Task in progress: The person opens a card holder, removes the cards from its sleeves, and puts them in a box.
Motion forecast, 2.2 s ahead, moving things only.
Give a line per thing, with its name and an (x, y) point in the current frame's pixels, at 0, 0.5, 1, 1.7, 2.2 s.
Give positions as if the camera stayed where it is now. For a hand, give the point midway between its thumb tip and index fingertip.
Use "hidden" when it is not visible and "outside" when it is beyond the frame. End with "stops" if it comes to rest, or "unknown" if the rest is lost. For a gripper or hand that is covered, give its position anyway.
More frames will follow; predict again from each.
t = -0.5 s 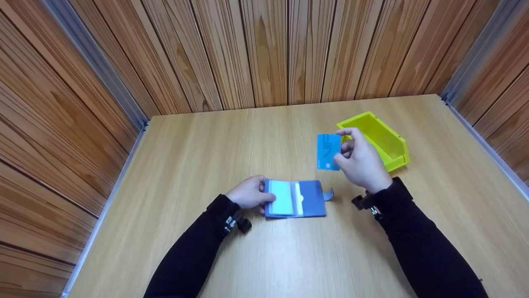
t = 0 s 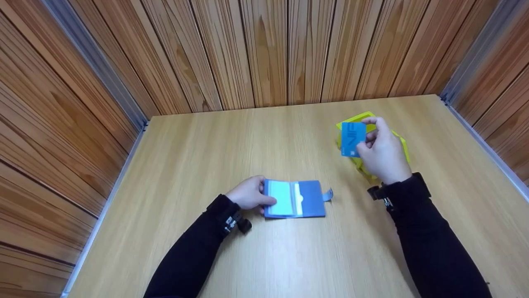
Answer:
blue plastic card: (354, 139) (384, 135) (390, 143) (371, 150) (371, 150)
right hand: (368, 132) (397, 126) (402, 133) (395, 139) (394, 138)

